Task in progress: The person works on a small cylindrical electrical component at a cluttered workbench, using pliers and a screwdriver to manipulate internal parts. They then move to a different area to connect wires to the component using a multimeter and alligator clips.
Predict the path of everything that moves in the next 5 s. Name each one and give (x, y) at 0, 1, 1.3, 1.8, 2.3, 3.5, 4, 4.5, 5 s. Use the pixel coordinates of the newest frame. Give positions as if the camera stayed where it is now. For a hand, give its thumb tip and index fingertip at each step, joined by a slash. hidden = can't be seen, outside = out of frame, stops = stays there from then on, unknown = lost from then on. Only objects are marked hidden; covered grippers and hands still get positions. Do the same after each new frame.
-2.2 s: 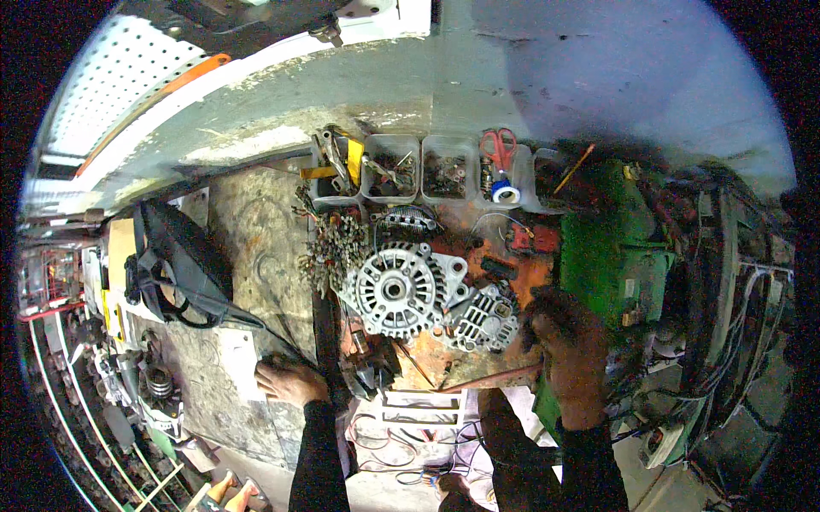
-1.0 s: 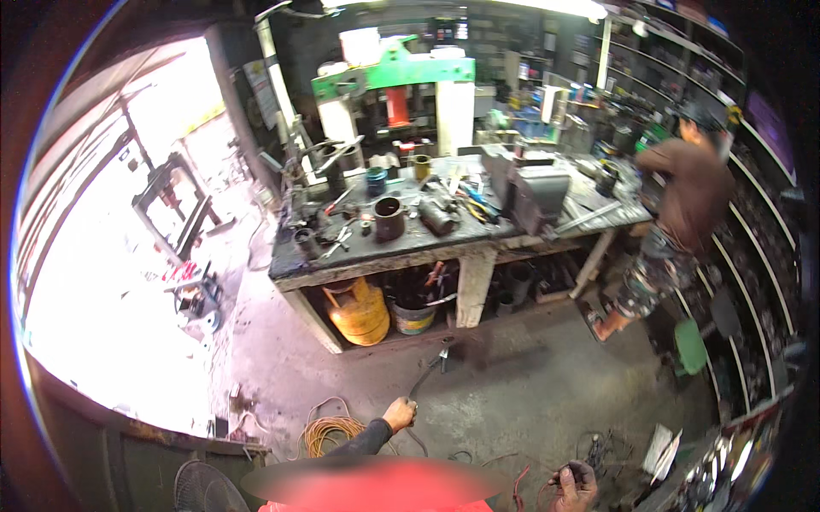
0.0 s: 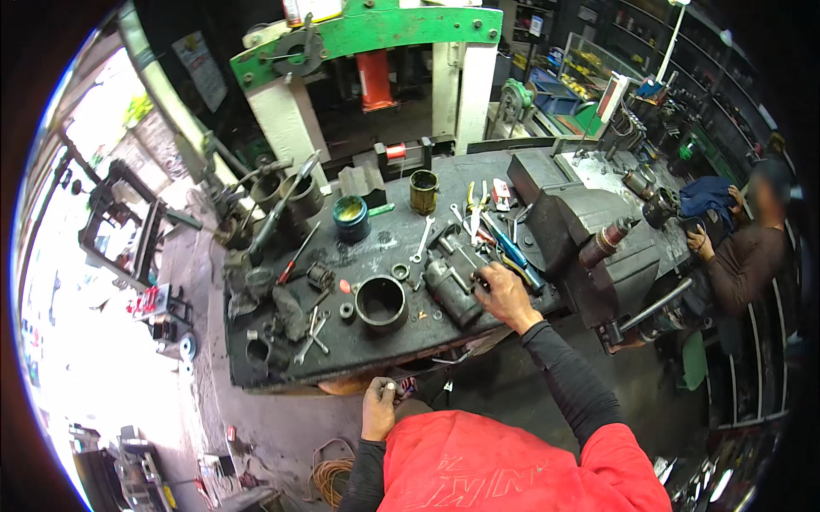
left hand: (391, 384)/(395, 387) (445, 305)/(446, 310) (457, 296)/(457, 300) (458, 295)/(457, 300) (463, 293)/(463, 298) (467, 282)/(467, 284) (471, 272)/(469, 272) (473, 270)/(472, 271) (476, 273)/(479, 276)
right hand: (478, 288)/(481, 277) (481, 278)/(490, 278) (480, 280)/(491, 277) (479, 272)/(496, 276) (484, 280)/(497, 274) (490, 284)/(489, 274) (490, 280)/(491, 269) (491, 280)/(492, 268) (486, 274)/(487, 265)

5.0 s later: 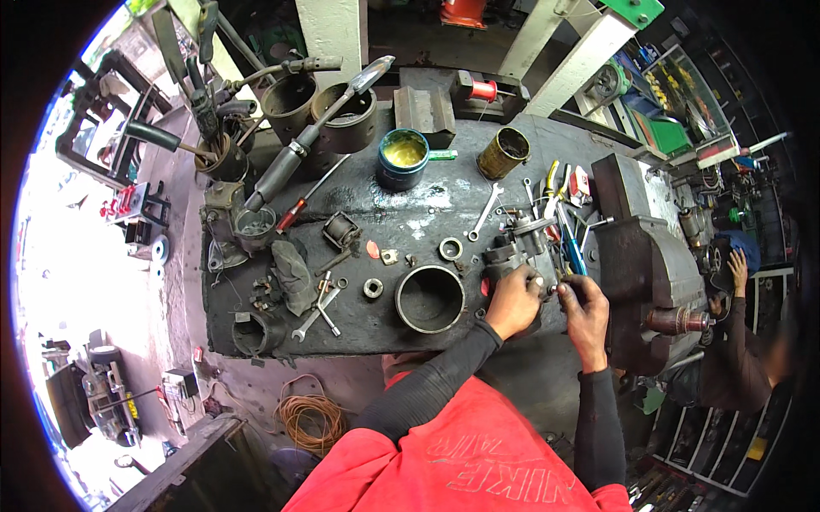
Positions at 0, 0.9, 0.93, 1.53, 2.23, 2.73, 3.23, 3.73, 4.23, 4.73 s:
small metal nut: hidden hidden hidden (546, 277) (574, 349) (576, 354) (561, 315) (551, 290) stops
left hand: (538, 280)/(539, 283) (457, 346)/(459, 356) (456, 343)/(458, 354) (479, 329)/(481, 339) (493, 341)/(504, 348) (490, 341)/(498, 349) (489, 338)/(497, 347) (474, 340)/(483, 347) stops
right hand: (556, 293)/(559, 283) (504, 207)/(508, 208) (504, 207)/(508, 207) (555, 287)/(553, 275) (574, 363)/(576, 336) (576, 368)/(584, 344) (577, 350)/(581, 322) (555, 302)/(559, 288) stops

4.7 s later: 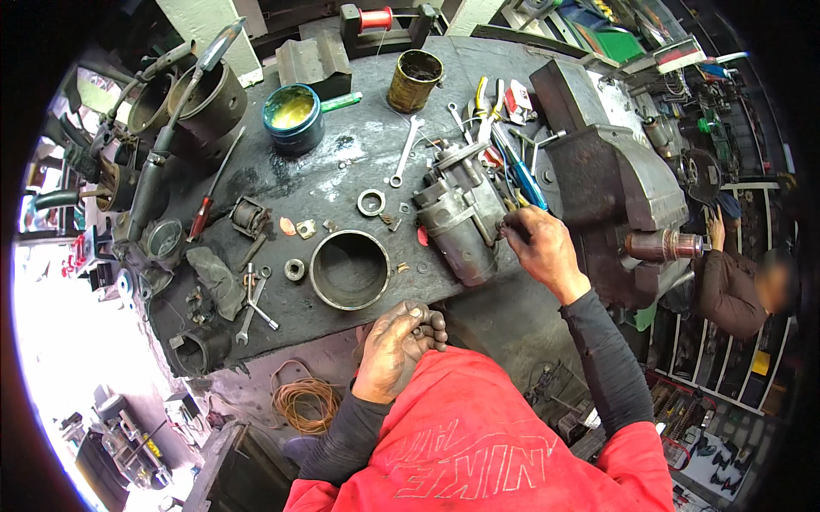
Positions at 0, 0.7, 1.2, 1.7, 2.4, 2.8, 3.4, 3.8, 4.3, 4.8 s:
left hand: (416, 311)/(428, 317) (408, 309)/(420, 313) (411, 307)/(422, 311) (414, 308)/(426, 312) (415, 309)/(425, 313) (413, 309)/(423, 310) (403, 307)/(414, 310) stops
right hand: (508, 232)/(512, 222) (502, 226)/(519, 224) (505, 231)/(516, 222) (502, 229)/(517, 222) (516, 229)/(515, 220) (502, 228)/(517, 213) (508, 229)/(518, 222) (504, 221)/(529, 226) (490, 230)/(513, 222) (495, 217)/(518, 220)

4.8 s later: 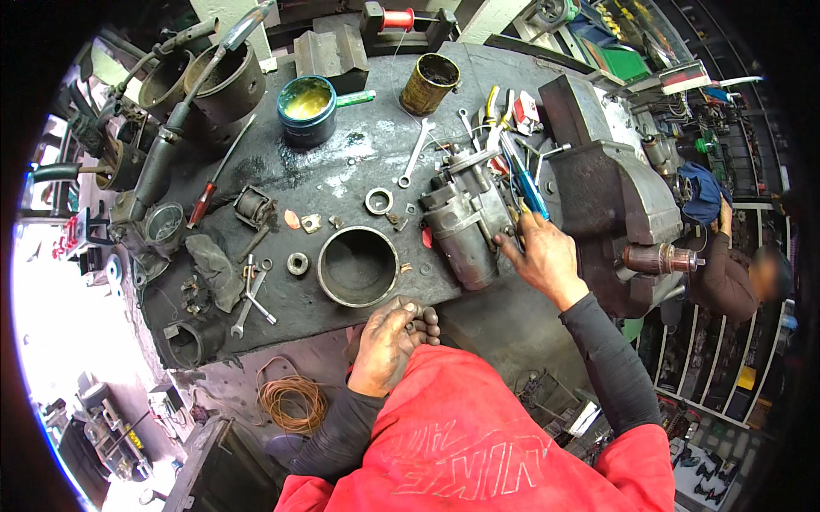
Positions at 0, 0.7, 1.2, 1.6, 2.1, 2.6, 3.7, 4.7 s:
left hand: (411, 306)/(420, 313) (456, 321)/(465, 326) (516, 472)/(510, 475) (504, 464)/(501, 464) (512, 460)/(507, 459) (504, 462)/(501, 460) (418, 445)/(416, 444) (432, 308)/(434, 307)
right hand: (500, 223)/(521, 228) (478, 364)/(489, 344) (497, 496)/(497, 492) outside outside outside/(434, 511) (448, 447)/(448, 439) (499, 229)/(512, 210)

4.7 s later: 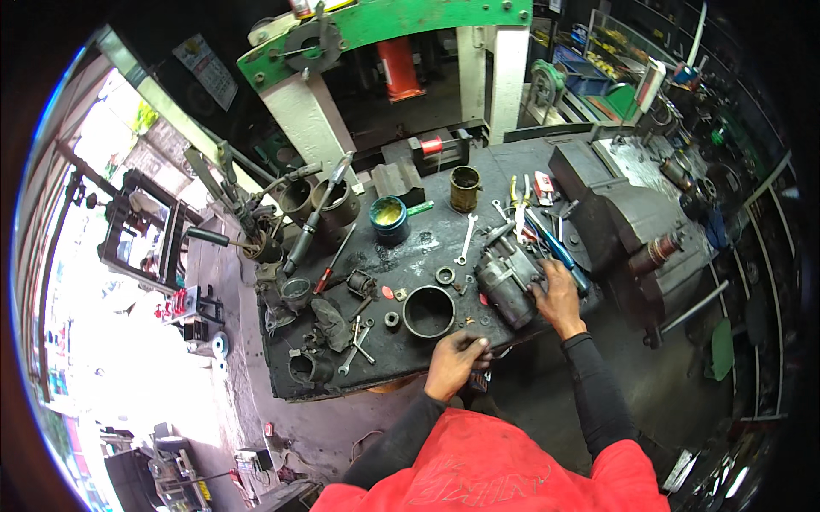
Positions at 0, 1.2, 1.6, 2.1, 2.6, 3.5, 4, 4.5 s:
left hand: (483, 340)/(487, 342) (516, 290)/(515, 285) (522, 278)/(521, 271) (523, 276)/(520, 268) (514, 284)/(514, 279) (527, 282)/(528, 276) (526, 285)/(527, 269) (505, 264)/(508, 247)
right hand: (535, 281)/(542, 264) (537, 294)/(534, 277) (545, 282)/(532, 270) (538, 279)/(529, 266) (529, 288)/(533, 276) (550, 294)/(550, 281) (540, 285)/(543, 274) (528, 283)/(536, 278)

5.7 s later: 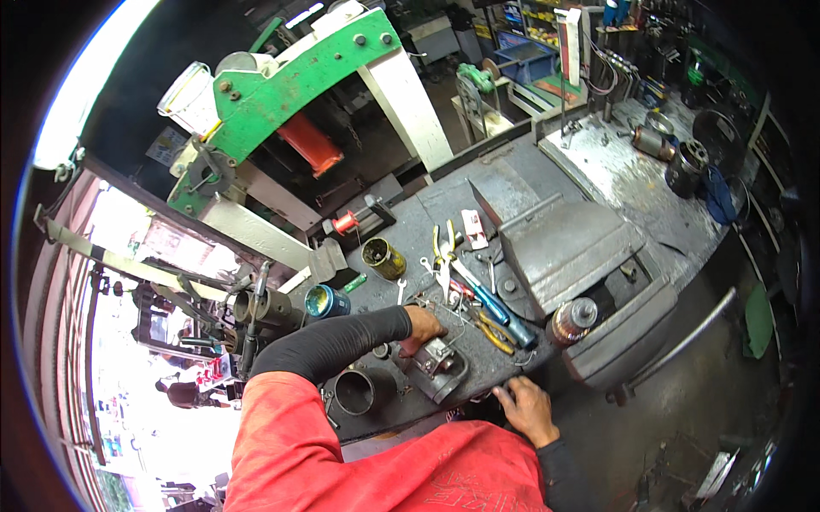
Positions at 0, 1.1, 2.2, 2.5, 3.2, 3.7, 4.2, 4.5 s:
grey starter motor with thin wire: (433, 358) (441, 501) (547, 432) (547, 433) (535, 437) stops
silver alligator clamp on black cable: hidden (507, 456) (487, 393) (483, 386) (489, 436) (504, 401) (509, 398) (519, 411)
left hand: (399, 354)/(434, 340) (416, 495)/(434, 481) (532, 426)/(545, 418) (534, 425)/(546, 419) (523, 431)/(539, 424) (532, 429)/(539, 416) (530, 427)/(538, 413) (556, 412)/(555, 413)
right hand: (496, 391)/(511, 393) outside (482, 412)/(495, 405) (477, 402)/(494, 397) (484, 440)/(486, 435) (511, 415)/(509, 410) (522, 411)/(516, 406) (523, 426)/(518, 424)

